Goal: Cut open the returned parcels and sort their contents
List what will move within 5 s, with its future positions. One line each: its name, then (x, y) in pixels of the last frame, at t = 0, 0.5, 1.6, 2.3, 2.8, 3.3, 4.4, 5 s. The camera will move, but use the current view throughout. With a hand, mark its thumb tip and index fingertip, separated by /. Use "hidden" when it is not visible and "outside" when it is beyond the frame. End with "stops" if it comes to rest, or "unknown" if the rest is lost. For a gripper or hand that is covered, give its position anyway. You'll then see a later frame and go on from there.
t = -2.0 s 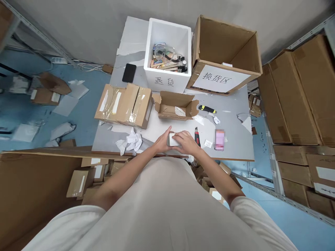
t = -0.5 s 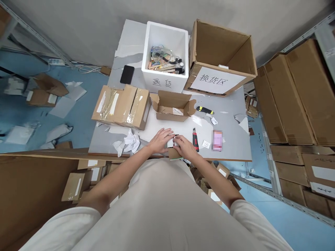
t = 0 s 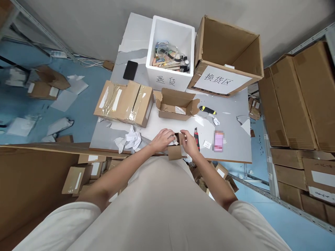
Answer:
cream water bottle: hidden (173, 137) (182, 125) (182, 115) (183, 112) (183, 114) (179, 114) (179, 112)
left hand: (169, 145)/(175, 141) (168, 146)/(166, 144) (170, 155)/(166, 127) (170, 134)/(173, 129) (179, 140)/(170, 123) (169, 130)/(174, 126) (165, 125)/(173, 125) (162, 127)/(171, 126)
right hand: (184, 139)/(179, 132) (170, 141)/(174, 138) (192, 118)/(193, 110) (196, 94)/(192, 92) (197, 92)/(194, 90) (199, 92)/(192, 88) (194, 90)/(190, 91) (198, 87)/(192, 89)

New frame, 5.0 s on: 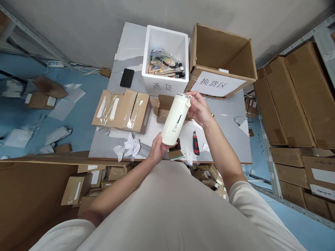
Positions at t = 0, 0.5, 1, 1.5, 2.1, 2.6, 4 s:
cream water bottle: (176, 120) (176, 121) (177, 121) (186, 137) (175, 146) (174, 146) hidden
left hand: (160, 135)/(169, 133) (160, 136)/(173, 134) (156, 136)/(168, 131) (171, 150)/(172, 139) (170, 152)/(172, 144) (170, 154)/(172, 147) (171, 148)/(173, 143)
right hand: (193, 96)/(187, 97) (189, 98)/(187, 98) (191, 104)/(192, 98) (199, 133)/(202, 125) (175, 150)/(175, 142) (176, 151)/(175, 144) (177, 147)/(171, 143)

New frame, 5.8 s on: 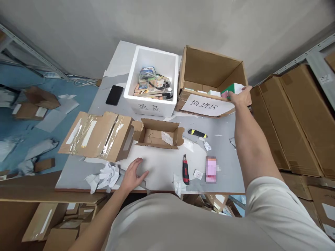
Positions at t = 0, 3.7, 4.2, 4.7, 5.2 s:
long taped cardboard parcel: (113, 137) (113, 137) (113, 137) (113, 137) (139, 153)
left hand: (147, 171)/(143, 161) (194, 211)/(195, 197) (98, 172)/(102, 168) (101, 158)/(106, 153) (112, 159)/(122, 155)

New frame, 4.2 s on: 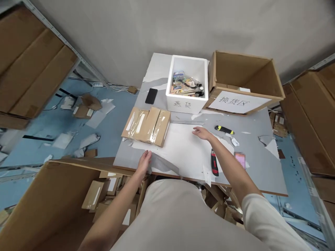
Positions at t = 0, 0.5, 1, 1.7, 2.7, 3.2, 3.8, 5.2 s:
long taped cardboard parcel: (159, 127) (156, 126) (179, 138) (187, 153) (187, 149) (186, 149) (189, 153) (187, 151)
left hand: (150, 150)/(149, 149) (150, 140)/(153, 138) (162, 139)/(165, 139) (166, 152)/(168, 149) (171, 149)/(169, 156) (170, 160)/(168, 155) (172, 156)/(170, 154) (169, 150)/(171, 151)
right hand: (192, 132)/(192, 129) (166, 112)/(165, 112) (201, 145)/(199, 140) (211, 169)/(206, 163) (205, 153)/(202, 156) (203, 169)/(204, 159) (210, 158)/(209, 160) (207, 156)/(204, 159)

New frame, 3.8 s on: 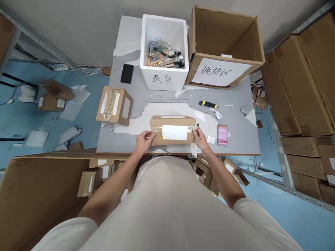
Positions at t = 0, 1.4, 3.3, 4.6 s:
red and black utility knife: (198, 128) (198, 128) (194, 116) (198, 130)
left hand: (154, 134)/(153, 133) (152, 130)/(155, 131) (162, 144)/(164, 136) (161, 141)/(163, 136)
right hand: (193, 131)/(193, 134) (190, 131)/(188, 134) (197, 126)/(197, 115) (211, 131)/(196, 129)

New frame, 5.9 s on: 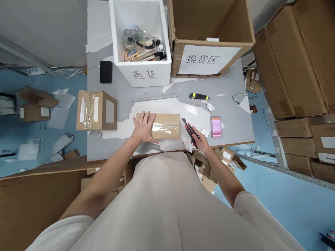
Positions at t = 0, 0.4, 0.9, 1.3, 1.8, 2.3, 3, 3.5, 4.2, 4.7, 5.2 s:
red and black utility knife: (190, 132) (188, 135) (189, 134) (188, 134) (187, 138) (188, 145) (190, 150) (184, 140) (179, 105) (184, 148) (186, 126)
right hand: (192, 134)/(192, 127) (190, 137)/(189, 130) (190, 137)/(186, 129) (190, 137)/(185, 130) (190, 141)/(186, 133) (189, 146)/(185, 136) (192, 153)/(191, 143) (180, 141)/(183, 137) (175, 107)/(178, 106) (181, 149)/(183, 145) (182, 127)/(185, 124)

